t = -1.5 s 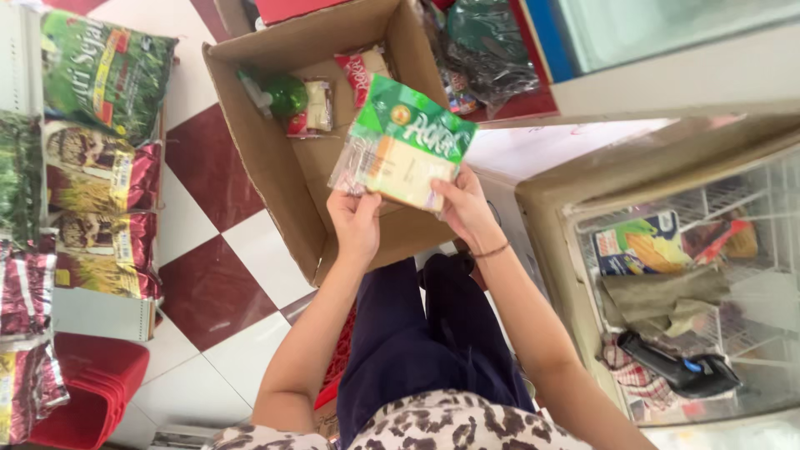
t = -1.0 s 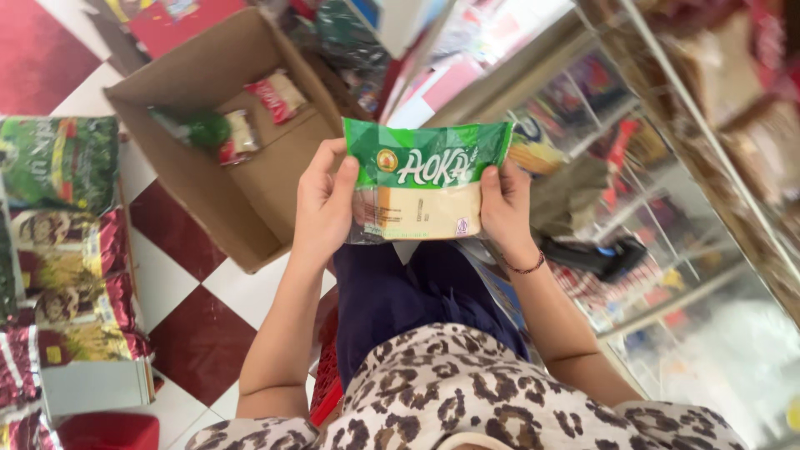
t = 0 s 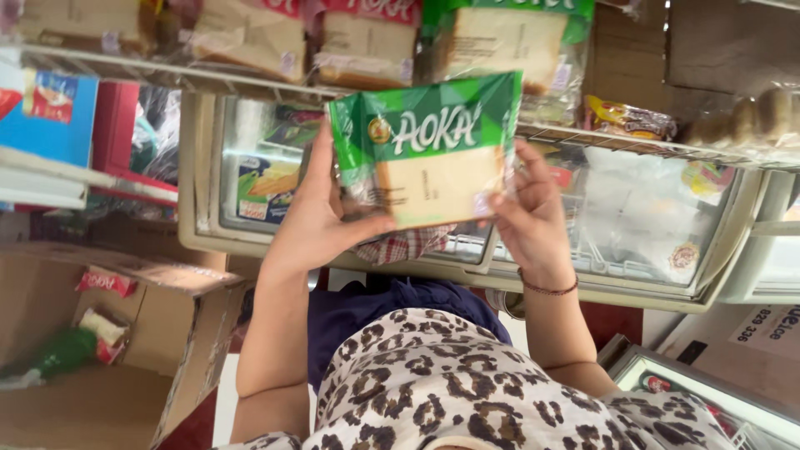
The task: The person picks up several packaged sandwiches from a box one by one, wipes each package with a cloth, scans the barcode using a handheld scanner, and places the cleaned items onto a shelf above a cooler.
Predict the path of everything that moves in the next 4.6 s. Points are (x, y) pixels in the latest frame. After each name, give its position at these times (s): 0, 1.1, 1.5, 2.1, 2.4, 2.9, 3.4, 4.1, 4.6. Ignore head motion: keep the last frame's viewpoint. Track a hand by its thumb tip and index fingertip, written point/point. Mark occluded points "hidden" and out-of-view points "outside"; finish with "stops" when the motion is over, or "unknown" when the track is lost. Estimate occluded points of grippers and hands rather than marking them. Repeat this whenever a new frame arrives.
green Aoka sandwich pack: (428, 153) (511, 46) (510, 42) (500, 45) (495, 51) (498, 51) (537, 77) (655, 153) (625, 100)
left hand: (392, 219)/(336, 106) (436, 104)/(438, 54) (444, 105)/(438, 56) (435, 107)/(427, 48) (437, 121)/(418, 38) (451, 120)/(437, 37) (472, 154)/(469, 79) (574, 234)/(613, 178) (503, 140)/(524, 90)
right hand: (492, 199)/(510, 141) (550, 109)/(584, 71) (550, 104)/(580, 71) (539, 106)/(578, 72) (538, 121)/(583, 71) (548, 97)/(573, 57) (567, 147)/(584, 92) (675, 205)/(652, 168) (653, 147)/(667, 119)

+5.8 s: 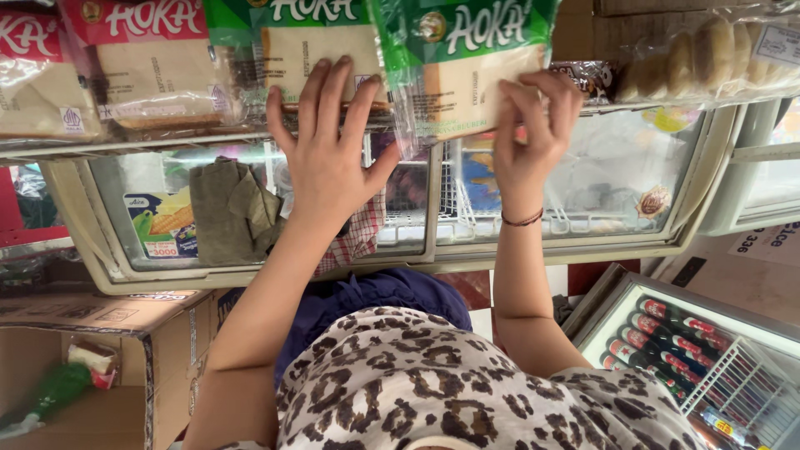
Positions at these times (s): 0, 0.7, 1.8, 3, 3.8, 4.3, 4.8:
green Aoka sandwich pack: (472, 63) (484, 50) (466, 58) hidden hidden hidden hidden
red Aoka sandwich pack: hidden hidden (12, 393) (12, 393) (101, 363) outside outside
left hand: (399, 138)/(372, 83) (371, 116)/(374, 85) (357, 205)/(344, 170) (199, 346)/(200, 343) (212, 332)/(206, 333) (131, 449)/(131, 434) (128, 422)/(126, 409)
right hand: (500, 93)/(502, 79) (451, 108)/(492, 61) (446, 146)/(454, 112) (182, 357)/(167, 354) (216, 353)/(205, 349) (184, 353)/(169, 337) (313, 271)/(292, 275)

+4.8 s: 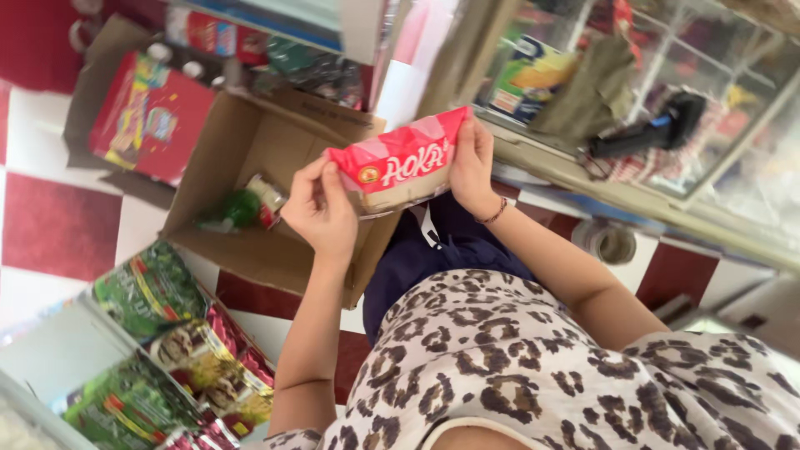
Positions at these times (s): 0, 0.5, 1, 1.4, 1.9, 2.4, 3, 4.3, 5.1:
red Aoka sandwich pack: (400, 165) (530, 73) (594, 83) (564, 72) (543, 76) outside (519, 37) (575, 36) (607, 72)
olive green cloth: (590, 90) (590, 90) (468, 51) (466, 39) (506, 25) (522, 100) (464, 74) (430, 78) (403, 72)
black handheld barcode scanner: (652, 127) (652, 127) (652, 127) (652, 127) (652, 127) (652, 127) (652, 127) (652, 127) (439, 46)
left hand: (331, 162)/(331, 154) (388, 115)/(396, 122) (461, 117)/(465, 65) (431, 98)/(441, 58) (521, 96)/(500, 45) (509, 166)/(525, 126) (486, 152)/(463, 101) (424, 119)/(436, 87) (438, 107)/(412, 71)
right hand: (466, 121)/(444, 125) (582, 148)/(530, 98) (637, 131)/(614, 109) (581, 118)/(575, 96) (552, 107)/(522, 96) (612, 57)/(548, 40) (539, 60)/(520, 38) (659, 48)/(618, 23) (664, 109)/(638, 88)

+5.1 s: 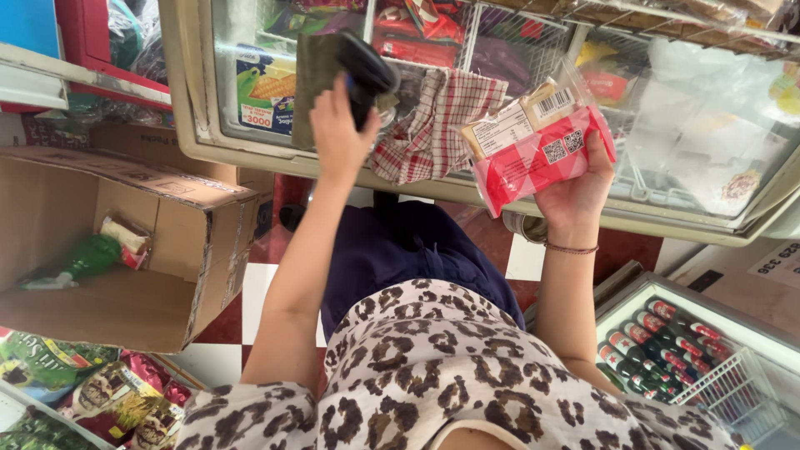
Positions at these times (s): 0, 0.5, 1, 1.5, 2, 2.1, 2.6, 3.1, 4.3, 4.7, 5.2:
red Aoka sandwich pack: (535, 140) (558, 155) (510, 170) (483, 114) (494, 97) (483, 95) (467, 77) (580, 96) (467, 94) (469, 79) (471, 86)
red and white checkered cloth: (435, 125) (450, 107) (480, 134) (403, 154) (466, 164) (455, 168) (467, 140) (449, 95) (415, 160) stops
black handheld barcode scanner: (362, 75) (404, 93) (404, 93) (404, 93) (404, 93) (404, 93) (404, 93) (404, 93) (326, 80) (381, 150) (354, 106)
left hand: (376, 116)/(345, 77) (461, 140)/(488, 96) (498, 164)/(492, 95) (376, 140)/(387, 108) (477, 201)/(506, 190) (464, 206)/(503, 187) (490, 191)/(507, 156) (468, 142)/(466, 99) (347, 108)/(316, 85) (399, 179)/(389, 171) (370, 142)/(351, 117)
right hand: (598, 133)/(574, 109) (617, 158)/(601, 132) (522, 152)/(490, 128) (564, 104)/(527, 72) (577, 101)/(505, 89) (552, 100)/(492, 92) (530, 114)/(486, 104) (677, 125)/(648, 66) (486, 118)/(492, 100) (477, 106)/(484, 90) (480, 110)/(488, 95)

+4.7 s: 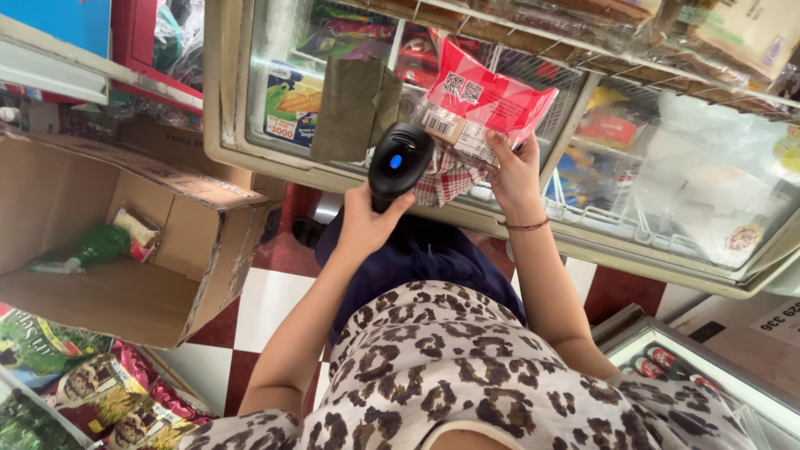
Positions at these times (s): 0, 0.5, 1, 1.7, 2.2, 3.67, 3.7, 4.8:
red Aoka sandwich pack: (485, 106) (486, 113) (483, 120) (382, 216) (370, 101) outside stops
black handheld barcode scanner: (396, 166) (373, 123) (375, 86) (359, 105) stops
left hand: (410, 196)/(401, 187) (385, 158)/(368, 133) (385, 125)/(349, 83) (383, 205)/(396, 150) (337, 201)/(331, 120) outside outside (309, 257)/(310, 259)
right hand: (490, 132)/(498, 118) (493, 137)/(501, 123) (490, 160)/(507, 137) (422, 190)/(439, 119) (436, 111)/(432, 87) outside outside (335, 259)/(325, 242)

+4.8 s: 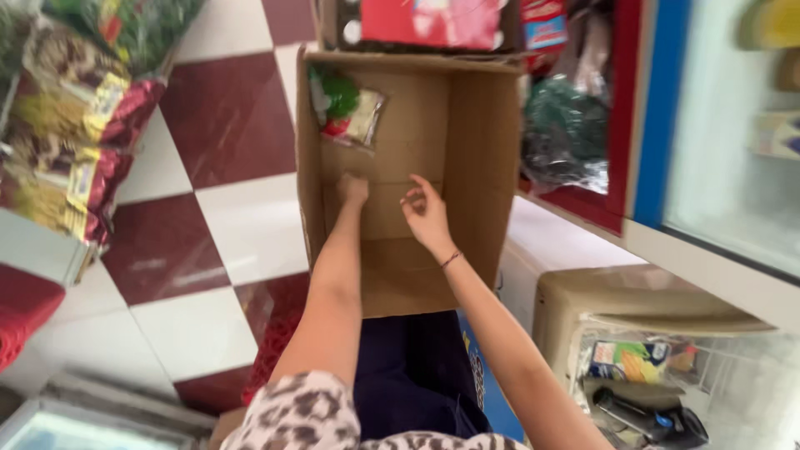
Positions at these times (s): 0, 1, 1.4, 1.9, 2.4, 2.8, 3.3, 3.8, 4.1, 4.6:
red Aoka sandwich pack: (355, 119) (377, 169) (388, 177) (514, 192) (701, 222) outside outside outside outside outside
red and white checkered cloth: (724, 319) (724, 319) (724, 319) (724, 319) (724, 319) (724, 319) (724, 319) (724, 319) (724, 319) (768, 307)
black handheld barcode scanner: (652, 419) (652, 419) (652, 419) (652, 419) (652, 419) (652, 419) (652, 419) (652, 419) (652, 419) (765, 181)
left hand: (369, 162)/(362, 162) (359, 177)/(365, 177) (372, 196)/(376, 201) (442, 210)/(447, 203) (696, 227)/(683, 203) outside outside outside outside (757, 244)/outside
right hand: (402, 203)/(410, 176) (414, 184)/(417, 167) (429, 182)/(430, 164) (609, 201)/(590, 188) outside outside outside outside outside (780, 290)/outside

